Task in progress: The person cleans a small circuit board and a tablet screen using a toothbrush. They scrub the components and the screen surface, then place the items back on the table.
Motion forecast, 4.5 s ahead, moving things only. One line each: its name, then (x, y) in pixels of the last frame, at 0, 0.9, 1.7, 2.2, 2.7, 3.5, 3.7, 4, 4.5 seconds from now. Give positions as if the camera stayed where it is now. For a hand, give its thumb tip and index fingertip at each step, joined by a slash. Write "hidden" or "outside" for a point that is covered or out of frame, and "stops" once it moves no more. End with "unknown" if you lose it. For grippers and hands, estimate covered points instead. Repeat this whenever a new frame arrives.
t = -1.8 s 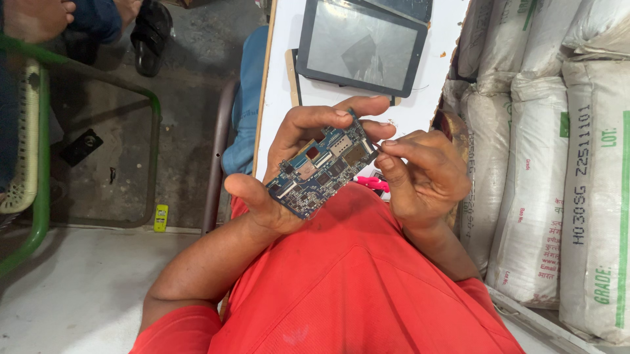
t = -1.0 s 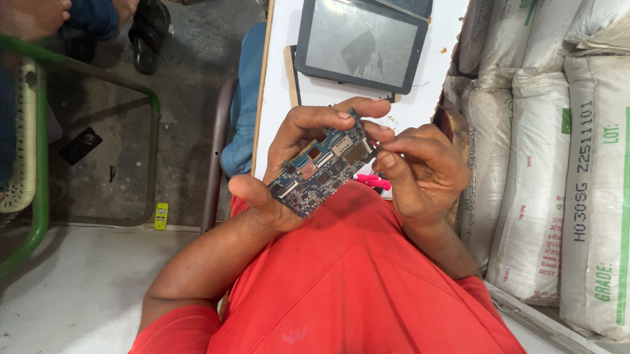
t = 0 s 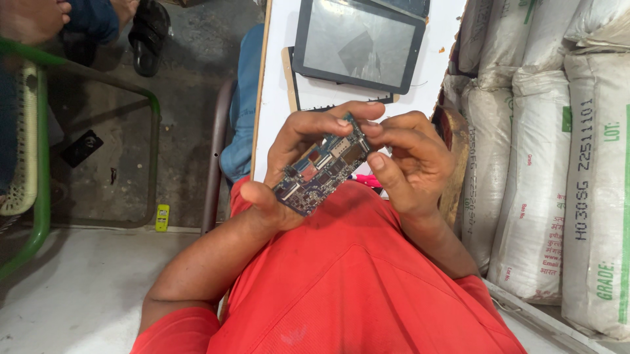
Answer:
blue circuit board: (321, 167) (249, 137) (250, 133) (307, 154) (304, 162) (324, 152) (342, 156) (354, 175) (336, 176)
blue and pink toothbrush: (367, 180) (367, 180) (354, 178) (327, 178) (353, 173) (350, 177) (349, 193) (386, 173) (377, 166)
left hand: (240, 187)/(346, 128) (171, 130)/(247, 94) (172, 123)/(249, 82) (246, 133)/(337, 106) (256, 132)/(340, 120) (272, 164)/(334, 84) (288, 193)/(340, 76) (289, 219)/(362, 91) (288, 254)/(337, 104)
right hand: (378, 155)/(374, 136) (350, 148)/(338, 142) (383, 182)/(364, 168) (340, 163)/(348, 157) (340, 159)/(362, 141) (346, 146)/(360, 150) (348, 150)/(356, 152) (363, 141)/(367, 150) (342, 154)/(353, 162)

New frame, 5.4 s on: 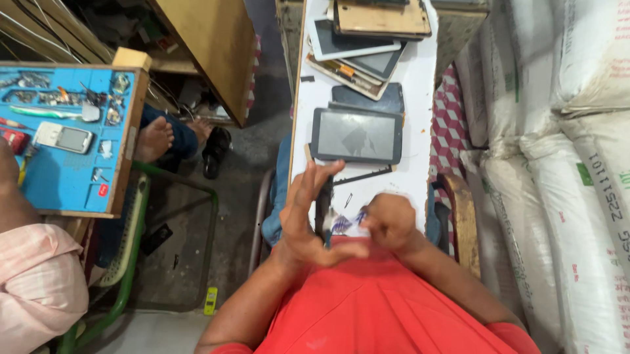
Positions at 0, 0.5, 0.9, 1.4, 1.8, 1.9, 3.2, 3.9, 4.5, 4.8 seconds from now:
blue circuit board: (324, 208) (332, 209) (324, 210) (326, 206) (344, 197) (351, 193) (303, 203) (292, 197) (325, 209) (327, 206)
blue and pink toothbrush: (358, 217) (371, 192) (363, 210) (379, 203) (374, 188) (384, 179) (322, 232) (330, 219) (366, 208) (374, 208)
left hand: (370, 250)/(305, 157) (376, 247)/(311, 158) (370, 252)/(298, 156) (370, 251)/(309, 160) (366, 250)/(324, 154) (336, 245)/(297, 140) (257, 220)/(307, 155) (232, 184)/(298, 156) (289, 179)/(348, 176) (294, 174)/(352, 178)
right hand: (362, 207)/(371, 208) (380, 193)/(368, 193) (365, 204)/(373, 200) (383, 197)/(383, 196) (362, 204)/(364, 205) (369, 198)/(370, 201) (350, 227)/(326, 219) (355, 225)/(336, 217) (389, 220)/(368, 207) (401, 218)/(375, 207)

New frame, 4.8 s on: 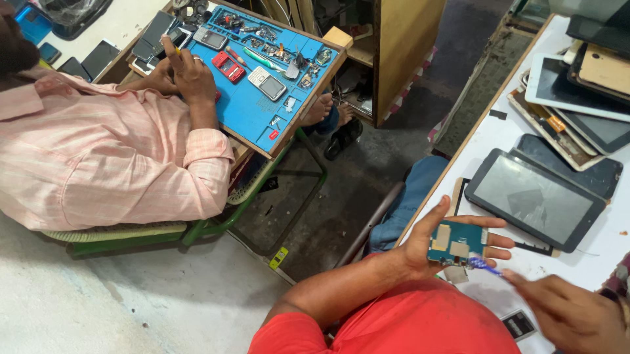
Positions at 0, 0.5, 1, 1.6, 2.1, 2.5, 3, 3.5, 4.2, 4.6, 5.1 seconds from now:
blue circuit board: (457, 242) (479, 250) (470, 242) (470, 219) (478, 217) (469, 216) (466, 220) (456, 212) (454, 213) (457, 215) (458, 223)
blue and pink toothbrush: (498, 271) (504, 281) (506, 233) (469, 245) (469, 251) (476, 231) (494, 227) (463, 254) (498, 227) (441, 258) (462, 223)
left hand: (443, 194)/(500, 230) (454, 190)/(523, 228) (440, 215)/(503, 225) (420, 190)/(497, 187) (419, 200)/(503, 179) (409, 203)/(490, 178) (412, 208)/(489, 183) (393, 188)/(485, 179) (396, 189)/(479, 179) (410, 217)/(476, 173) (416, 260)/(444, 178)
right hand: (525, 300)/(502, 271) (486, 294)/(508, 267) (496, 253)/(507, 234) (486, 260)/(483, 237) (489, 258)/(479, 230) (489, 250)/(481, 242) (495, 249)/(488, 229) (476, 272)/(462, 247) (487, 261)/(481, 250) (473, 270)/(462, 258) (464, 268)/(471, 230)

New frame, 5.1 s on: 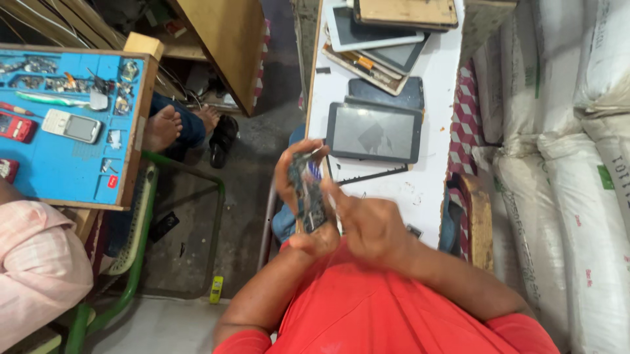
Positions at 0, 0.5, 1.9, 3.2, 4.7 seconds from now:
blue circuit board: (309, 190) (294, 190) (299, 178) (308, 177) (309, 192)
blue and pink toothbrush: (324, 184) (323, 210) (467, 128) (472, 134) (469, 133)
left hand: (288, 243)/(280, 154) (297, 237)/(266, 172) (312, 186)/(299, 160) (317, 178)/(306, 153) (323, 191)/(309, 167)
right hand: (347, 221)/(328, 188) (349, 236)/(321, 207) (452, 140)/(455, 129) (448, 148)/(457, 137) (447, 153)/(454, 138)

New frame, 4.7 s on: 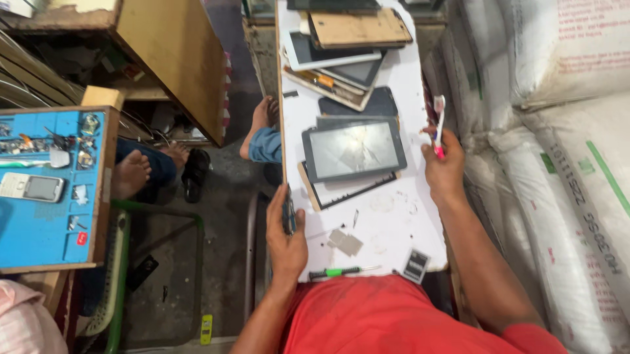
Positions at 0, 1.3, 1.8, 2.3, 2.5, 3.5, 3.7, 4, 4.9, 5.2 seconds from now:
blue circuit board: (288, 213) (288, 204) (319, 216) (335, 195) (336, 200) (333, 194) (321, 187) (324, 190) (322, 198) (316, 198)
blue and pink toothbrush: (439, 128) (433, 144) (436, 164) (354, 210) (365, 192) (354, 176) (349, 189) (350, 176) (335, 224) (350, 193)
left hand: (302, 210)/(284, 188) (304, 203)/(273, 180) (344, 224)/(308, 185) (297, 193)/(342, 166) (305, 201)/(343, 171) (313, 200)/(328, 158) (304, 196)/(316, 153) (299, 200)/(321, 154) (283, 198)/(320, 163) (277, 199)/(320, 165)
right hand: (422, 150)/(425, 134) (422, 158)/(422, 145) (418, 170)/(425, 154) (368, 210)/(355, 201) (366, 206)/(357, 196) (362, 198)/(357, 182) (358, 201)/(353, 190) (355, 201)/(351, 188) (352, 208)/(349, 209) (356, 198)/(358, 196)

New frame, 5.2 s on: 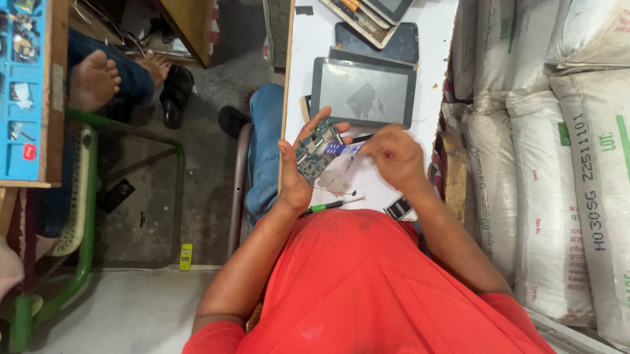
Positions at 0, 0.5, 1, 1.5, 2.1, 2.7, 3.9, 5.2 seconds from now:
blue circuit board: (318, 149) (328, 151) (337, 162) (349, 96) (344, 67) stops
blue and pink toothbrush: (354, 148) (359, 155) (359, 163) (389, 154) (390, 143) (391, 141) (399, 67) (374, 47)
white and gold opened phone frame: (358, 17) (358, 17) (358, 17) (358, 17) (358, 17) (361, 1) (328, 109) (311, 149)
left hand: (278, 145)/(328, 112) (289, 132)/(347, 120) (309, 140)/(357, 133) (335, 65)/(354, 59) (312, 13)/outside outside (251, 113)/(268, 106) (233, 146)/(235, 145)
right hand: (360, 155)/(363, 153) (364, 167)/(372, 159) (367, 172)/(377, 166) (408, 152)/(406, 156) (422, 149)/(414, 147) (412, 150)/(412, 143) (412, 75)/(423, 57) (424, 125)/(429, 122)

